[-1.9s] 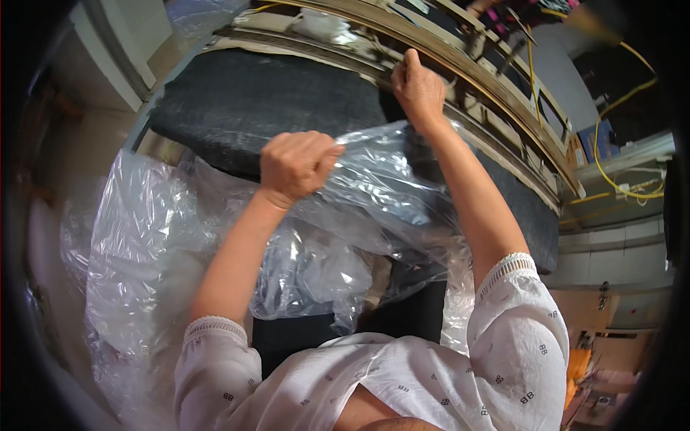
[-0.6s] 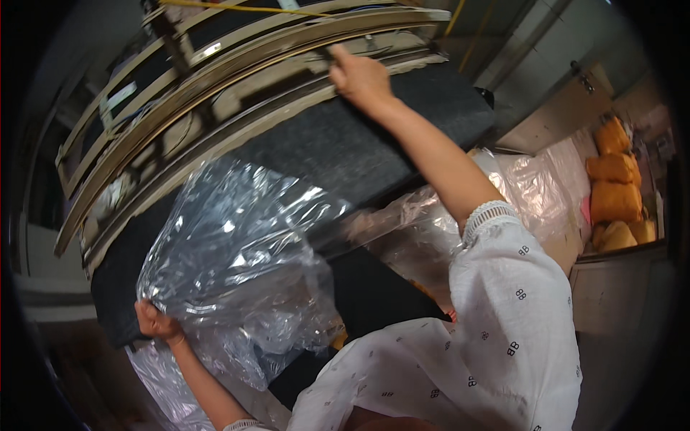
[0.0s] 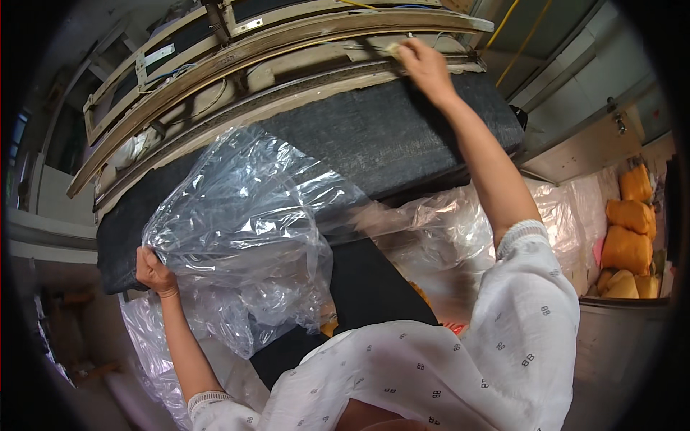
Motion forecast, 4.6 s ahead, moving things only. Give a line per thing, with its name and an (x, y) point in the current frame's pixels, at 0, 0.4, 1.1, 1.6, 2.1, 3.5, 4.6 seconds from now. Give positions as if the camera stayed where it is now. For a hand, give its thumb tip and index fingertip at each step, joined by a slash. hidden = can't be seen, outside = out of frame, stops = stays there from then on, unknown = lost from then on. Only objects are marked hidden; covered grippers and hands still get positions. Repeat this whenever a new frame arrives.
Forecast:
large clear plastic sheet: (253, 232) (257, 226) (246, 255) (265, 271) (246, 315) (322, 191) (365, 178)
small yellow wiping pad: (395, 50) (317, 52) stops
left hand: (147, 250)/(154, 252) (146, 244)/(154, 247) (314, 318)/(309, 310) (341, 311)/(336, 296) (126, 366)/(122, 352) (102, 251)/(104, 255) (141, 183)/(131, 176)
right hand: (405, 47)/(406, 49) (331, 57)/(343, 58) (271, 132)/(275, 128) (286, 181)/(266, 177) (299, 237)/(291, 232) (558, 62)/(567, 58) (516, 163)/(516, 170)

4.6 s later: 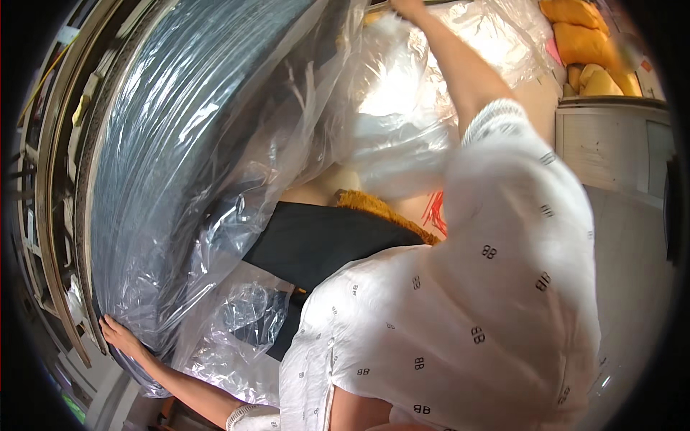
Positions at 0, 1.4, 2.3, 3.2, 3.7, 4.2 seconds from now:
large clear plastic sheet: (210, 151) (370, 167) (184, 417) (189, 339) (185, 361) (185, 370)
left hand: (105, 316)/(99, 317) (253, 269)/(188, 240) (122, 404)/(122, 401) (156, 335)/(146, 338) (134, 397)/(133, 393) (132, 404)/(126, 399)
right hand: outside/(390, 3) (426, 170)/(421, 172) outside (170, 326)/(140, 321) (170, 328)/(138, 318) (164, 332)/(127, 320)

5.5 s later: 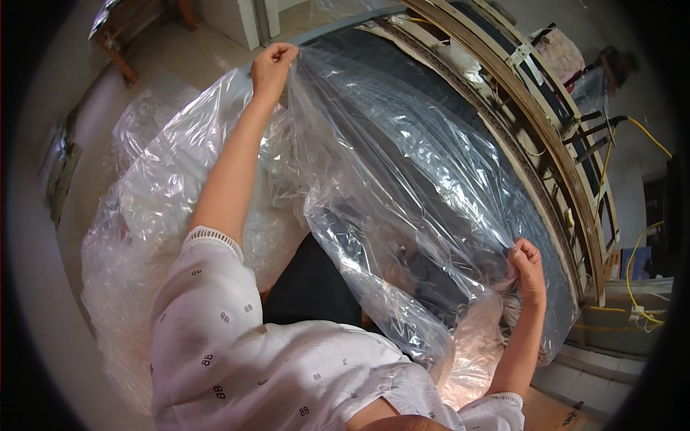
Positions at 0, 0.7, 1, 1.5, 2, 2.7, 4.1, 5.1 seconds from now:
large clear plastic sheet: (399, 199) (460, 275) (453, 269) (450, 279) (462, 258) (456, 232) (489, 290) (497, 315)
left hand: (296, 51)/(292, 48) (303, 17)/(299, 15) (257, 7)/(254, 7) (165, 51)/(170, 47) (333, 17)/(328, 17) (404, 29)/(393, 28) (538, 196)/(538, 186) (508, 178)/(506, 170)
right hand: (513, 250)/(515, 262) (561, 350)/(558, 339) (565, 282)/(565, 279) (555, 266)/(556, 265) (592, 293)/(593, 291) (580, 293)/(579, 299) (544, 325)/(555, 323) (533, 340)/(524, 334)

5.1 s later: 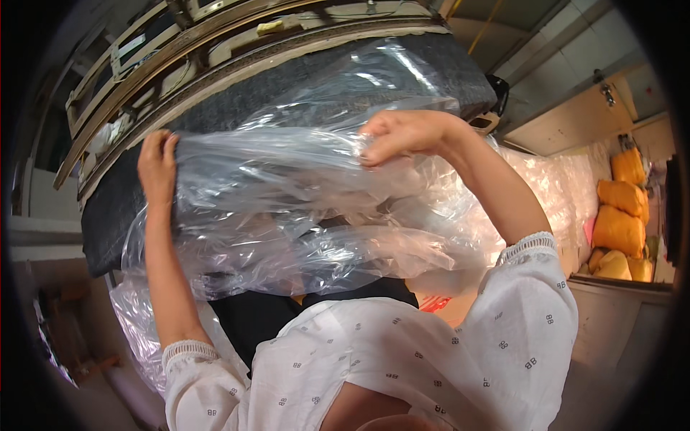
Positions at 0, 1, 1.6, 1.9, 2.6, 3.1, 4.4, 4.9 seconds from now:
large clear plastic sheet: (313, 194) (301, 188) (319, 209) (288, 182) (271, 163) (277, 157) (254, 184) (203, 228)
left hand: (173, 136)/(167, 136) (147, 189)/(143, 188) (153, 287)/(148, 284) (101, 259)/(104, 251) (125, 129)/(125, 133) (117, 142)/(118, 150) (166, 284)/(162, 283) (177, 279)/(176, 281)
right hand: (368, 158)/(362, 161) (390, 77)/(389, 55) (384, 73)/(389, 57) (379, 22)/(370, 22) (380, 22)/(388, 22) (410, 13)/(421, 20) (357, 80)/(350, 56) (236, 151)/(233, 145)

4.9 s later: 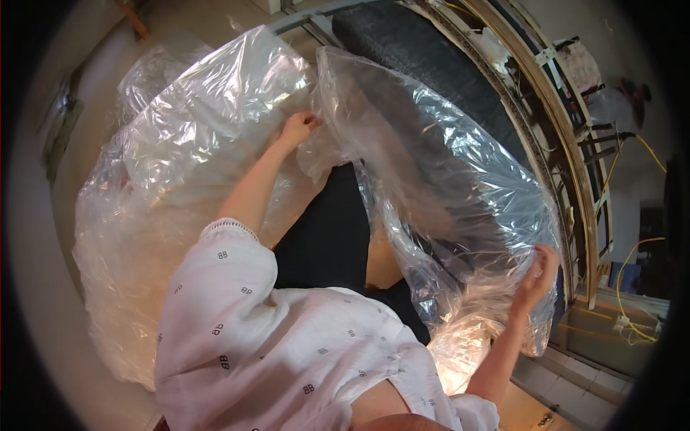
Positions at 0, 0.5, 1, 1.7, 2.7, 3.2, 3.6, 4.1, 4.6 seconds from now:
large clear plastic sheet: (442, 194) (440, 208) (474, 215) (508, 267) (527, 276) (494, 276) (472, 287) (528, 322) (472, 288)
left hand: (320, 126)/(310, 121) (266, 146)/(263, 148) (353, 158)/(346, 152) (441, 319)/(441, 308) (418, 242)/(422, 240) outside (429, 38)/(422, 34) (390, 15)/(383, 10) outside
right hand: (537, 254)/(536, 246) (421, 232)/(421, 227) (578, 250)/(575, 245) (453, 272)/(454, 256) (481, 250)/(500, 222) (447, 337)/(457, 334) (423, 416)/(431, 412) (596, 379)/(603, 384) (550, 316)/(558, 314)

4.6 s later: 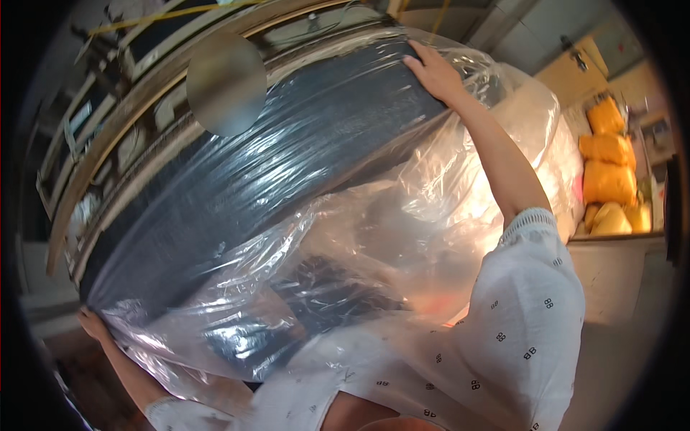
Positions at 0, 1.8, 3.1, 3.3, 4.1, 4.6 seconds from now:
large clear plastic sheet: (323, 215) (200, 301) (293, 239) (291, 236) (292, 242) (228, 246)
left hand: (82, 306)/(80, 306) (79, 278)/(79, 276) (88, 308)/(85, 309) (87, 311)/(84, 312) (98, 368)/(96, 365) (80, 280)/(81, 280)
right hand: (412, 60)/(416, 43) (460, 146)/(457, 138) (418, 103)/(431, 92) (405, 79)/(425, 66) (384, 60)/(385, 54) (399, 23)/(401, 21)

